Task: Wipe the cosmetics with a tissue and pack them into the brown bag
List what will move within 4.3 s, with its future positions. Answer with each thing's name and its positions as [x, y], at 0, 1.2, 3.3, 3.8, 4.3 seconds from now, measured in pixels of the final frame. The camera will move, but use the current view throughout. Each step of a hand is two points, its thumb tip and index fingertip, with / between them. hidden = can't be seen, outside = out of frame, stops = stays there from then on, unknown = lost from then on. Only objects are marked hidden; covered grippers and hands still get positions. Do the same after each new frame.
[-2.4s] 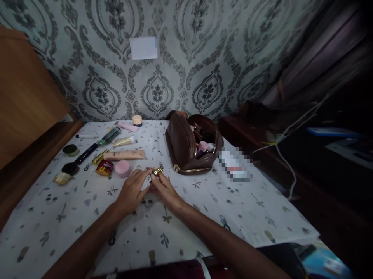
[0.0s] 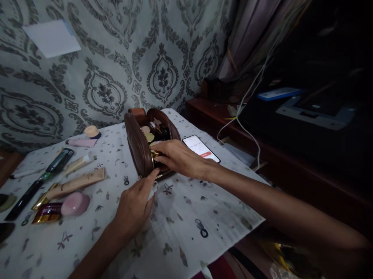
white tissue: [153, 190] [133, 170] [129, 229] hidden hidden
left hand: [151, 191]/[158, 169] [136, 164]/[144, 153] [119, 237]/[150, 212] unknown
right hand: [157, 158]/[156, 163] [158, 160]/[153, 160] [166, 159]/[151, 135] [159, 156]/[152, 131] [95, 226]/[90, 222]

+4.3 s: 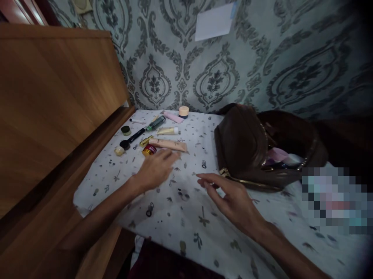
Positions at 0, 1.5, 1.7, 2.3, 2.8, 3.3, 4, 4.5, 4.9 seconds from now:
shiny gold cosmetic tube: [146, 141] [144, 130] [172, 142] [180, 183] [190, 176] [183, 178] [182, 180] [183, 178] [178, 175]
white tissue: hidden [143, 149] [172, 162] [175, 170] [178, 170] [174, 169] [173, 171] [174, 173] [170, 173]
left hand: [173, 162]/[181, 155] [153, 140]/[148, 126] [178, 152]/[174, 140] [175, 154]/[174, 161] [177, 155]/[183, 156] [175, 154]/[178, 154] [177, 157]/[173, 165] [181, 160]/[180, 162] [175, 153]/[181, 163]
right hand: [206, 182]/[196, 176] [179, 186]/[173, 179] [189, 177]/[183, 166] [183, 177]/[177, 172] [178, 181]/[181, 171] [177, 183]/[180, 175] [177, 186]/[177, 175] [185, 179]/[180, 178] [181, 183]/[182, 178]

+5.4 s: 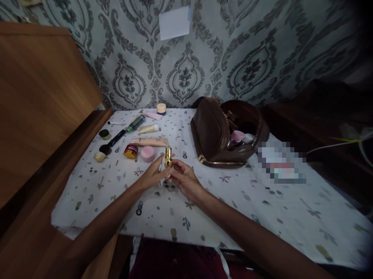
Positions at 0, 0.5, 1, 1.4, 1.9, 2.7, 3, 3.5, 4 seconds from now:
shiny gold cosmetic tube: [168, 159] [170, 157] [167, 166] [166, 164] [166, 165] [170, 167] [168, 169] [171, 166] [211, 172]
white tissue: [162, 170] [163, 164] [165, 167] [157, 167] [158, 166] [159, 164] [159, 165] [159, 161] [179, 148]
left hand: [173, 167]/[175, 156] [170, 164]/[168, 163] [163, 158]/[170, 156] [152, 151]/[157, 149] [158, 153]/[159, 151] [158, 154]/[159, 150] [160, 156]/[160, 151] [163, 159]/[162, 152] [186, 145]/[194, 142]
right hand: [167, 169]/[167, 164] [174, 160]/[173, 154] [166, 169]/[169, 166] [167, 168]/[171, 166] [167, 168]/[170, 165] [165, 171]/[167, 171] [166, 168]/[166, 175] [173, 162]/[171, 169] [214, 169]/[212, 168]

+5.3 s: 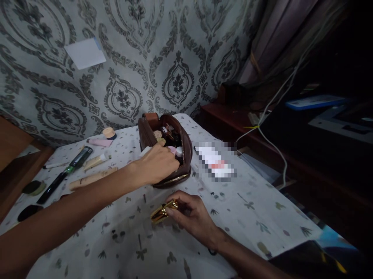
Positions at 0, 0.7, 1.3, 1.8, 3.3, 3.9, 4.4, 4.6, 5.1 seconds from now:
shiny gold cosmetic tube: [164, 211] [174, 195] [173, 160] [164, 161] [163, 165] hidden hidden hidden hidden
left hand: [167, 165]/[167, 169] [163, 159]/[158, 167] [148, 163]/[151, 170] [145, 165]/[151, 169] [139, 167]/[152, 162] [143, 176]/[162, 168] [151, 177]/[163, 168] [150, 175]/[161, 168] [152, 175]/[160, 172]
right hand: [165, 208]/[164, 207] [178, 193]/[176, 190] [173, 158]/[172, 158] [167, 161]/[165, 163] [167, 161]/[162, 159] [174, 172]/[171, 173] [174, 164]/[166, 158] [167, 152]/[163, 149] [161, 153]/[162, 157]

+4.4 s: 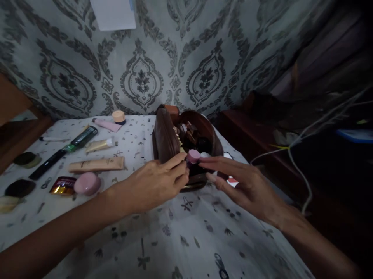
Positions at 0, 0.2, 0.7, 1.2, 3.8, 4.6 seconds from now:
slim white tube with black cap: [54, 139] [54, 139] [54, 139] [54, 139] [37, 135] [173, 232]
left hand: [173, 182]/[188, 175] [173, 180]/[186, 173] [177, 181]/[183, 179] [173, 181]/[184, 178] [178, 191]/[187, 167] [160, 188]/[178, 173]
right hand: [210, 175]/[196, 165] [201, 158]/[192, 152] [190, 157]/[187, 160] [186, 156]/[186, 153] [60, 121]/[64, 120] [204, 217]/[209, 219]

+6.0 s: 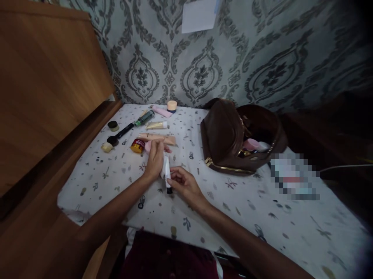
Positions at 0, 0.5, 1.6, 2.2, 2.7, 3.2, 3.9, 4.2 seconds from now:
white tissue: [163, 168] [179, 172] [160, 174] [171, 182] [174, 180] [160, 168] [215, 156] [249, 160]
slim white tube with black cap: [167, 174] [178, 161] [167, 178] [179, 162] [182, 171] [176, 160] [310, 145] [351, 151]
left hand: [161, 141]/[165, 142] [183, 164]/[176, 148] [161, 143]/[167, 150] [183, 161]/[187, 158] [182, 163]/[179, 177] [157, 139]/[168, 148] [222, 153]/[231, 152] [247, 153]/[262, 151]
right hand: [166, 180]/[168, 173] [179, 168]/[174, 163] [166, 188]/[165, 181] [175, 174]/[174, 173] [188, 163]/[186, 166] [190, 164]/[189, 163] [339, 160]/[337, 158] outside

